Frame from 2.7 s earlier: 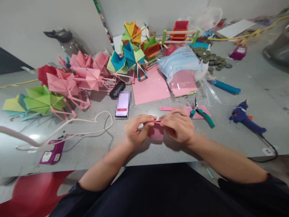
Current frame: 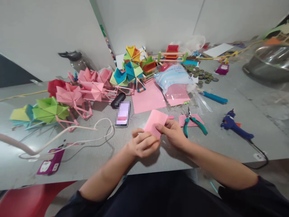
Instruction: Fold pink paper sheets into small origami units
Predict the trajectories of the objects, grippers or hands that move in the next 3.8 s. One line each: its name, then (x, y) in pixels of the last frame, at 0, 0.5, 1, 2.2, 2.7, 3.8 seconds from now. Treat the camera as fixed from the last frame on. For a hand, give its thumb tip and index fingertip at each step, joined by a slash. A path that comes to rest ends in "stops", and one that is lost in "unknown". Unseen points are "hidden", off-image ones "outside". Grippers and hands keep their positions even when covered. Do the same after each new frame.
pink origami paper sheet: (156, 123) (159, 119) (151, 116) (155, 130) (152, 119) (149, 120)
left hand: (156, 141)/(156, 145) (150, 126)/(150, 129) (154, 126)/(152, 130) (148, 136)/(144, 135) (144, 120)/(141, 118) (147, 119)/(147, 121)
right hand: (155, 125)/(155, 130) (158, 123)/(159, 125) (152, 126)/(153, 128) (157, 129)/(155, 131) (161, 124)/(162, 125) (163, 124)/(155, 126)

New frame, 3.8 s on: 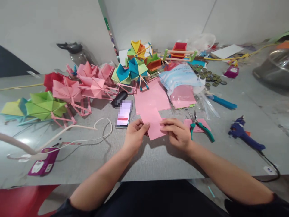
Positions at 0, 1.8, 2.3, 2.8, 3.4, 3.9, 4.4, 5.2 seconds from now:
pink origami paper sheet: (153, 124) (157, 127) (150, 131) (148, 125) (148, 125) (150, 121) (151, 124) (147, 117)
left hand: (150, 122)/(150, 124) (157, 150)/(164, 132) unknown
right hand: (168, 129)/(160, 131) (164, 125)/(158, 126) (159, 130)/(155, 132) (159, 126)/(157, 129) (151, 132)/(154, 129) (158, 124)/(160, 128) (159, 130)/(159, 131) (162, 121)/(168, 116)

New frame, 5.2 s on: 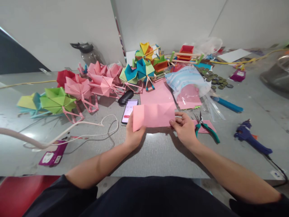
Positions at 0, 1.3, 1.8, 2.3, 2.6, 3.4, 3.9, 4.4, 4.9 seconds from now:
pink origami paper sheet: (154, 116) (152, 125) (151, 126) (151, 126) (153, 126) stops
left hand: (147, 124)/(139, 112) (147, 135)/(149, 129) (154, 144)/(158, 135) (154, 144)/(160, 134) (155, 144)/(160, 137) (155, 145)/(162, 140) stops
right hand: (169, 120)/(174, 115) (163, 129)/(162, 119) (164, 129)/(161, 122) (165, 130)/(161, 123) (165, 139)/(172, 137) (165, 139)/(168, 141) (164, 137)/(165, 139) (162, 136)/(161, 135) (162, 135)/(160, 134)

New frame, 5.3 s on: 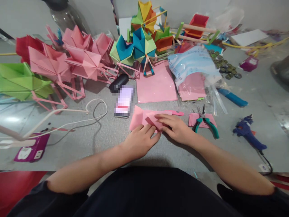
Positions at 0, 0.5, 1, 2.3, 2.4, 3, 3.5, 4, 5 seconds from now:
left hand: (151, 139)/(157, 133) (154, 139)/(155, 127) (155, 140)/(156, 124) (157, 145)/(157, 129) (156, 147)/(156, 131) (155, 152)/(159, 137) (155, 152)/(154, 141) stops
right hand: (160, 127)/(154, 124) (156, 127)/(153, 122) (157, 127)/(155, 121) (169, 120)/(170, 119) (173, 119)/(170, 120) (155, 131)/(157, 116) (148, 147)/(144, 126) (152, 145)/(148, 125) (146, 146)/(146, 124)

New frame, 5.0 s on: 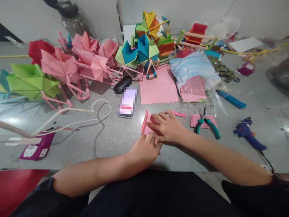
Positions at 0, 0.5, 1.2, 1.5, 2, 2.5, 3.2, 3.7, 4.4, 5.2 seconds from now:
pink origami paper sheet: (150, 124) (154, 123) (151, 118) (164, 118) (159, 121) (161, 125) (163, 127) stops
left hand: (158, 151)/(158, 141) (158, 151)/(159, 138) (149, 133)/(149, 134) (149, 122)/(149, 125) (154, 129)/(150, 130) (146, 131)/(151, 126) (144, 137)/(148, 135) (152, 142)/(150, 139) (151, 143)/(149, 139) (154, 143)/(157, 135)
right hand: (149, 145)/(148, 124) (166, 136)/(168, 132) (176, 130)/(174, 127) (179, 133)/(183, 126) (163, 139)/(160, 137) (163, 140)/(154, 138) (159, 142)/(152, 141) (162, 146)/(154, 145) stops

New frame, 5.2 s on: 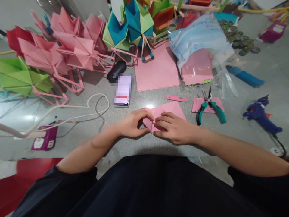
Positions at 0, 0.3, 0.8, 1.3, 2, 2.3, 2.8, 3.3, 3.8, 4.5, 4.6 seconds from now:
pink origami paper sheet: (163, 115) (163, 114) (162, 114) (161, 114) (160, 114) (160, 113) (155, 115) (157, 112) (158, 112) stops
left hand: (151, 131)/(154, 123) (151, 129)/(152, 122) (150, 128)/(151, 119) (150, 131)/(151, 130) (150, 131)/(152, 126) (145, 121)/(152, 105) (144, 124)/(149, 126) (148, 122)/(145, 122) (150, 117)/(144, 119) (151, 119)/(149, 121) (152, 119)/(148, 121)
right hand: (162, 133)/(153, 134) (162, 132)/(154, 133) (162, 132)/(153, 133) (161, 132)/(153, 134) (153, 138)/(153, 124) (154, 133)/(154, 130) (155, 139)/(159, 133) (158, 135)/(161, 131) (159, 135)/(162, 131) (164, 136)/(166, 132) (163, 136)/(166, 132)

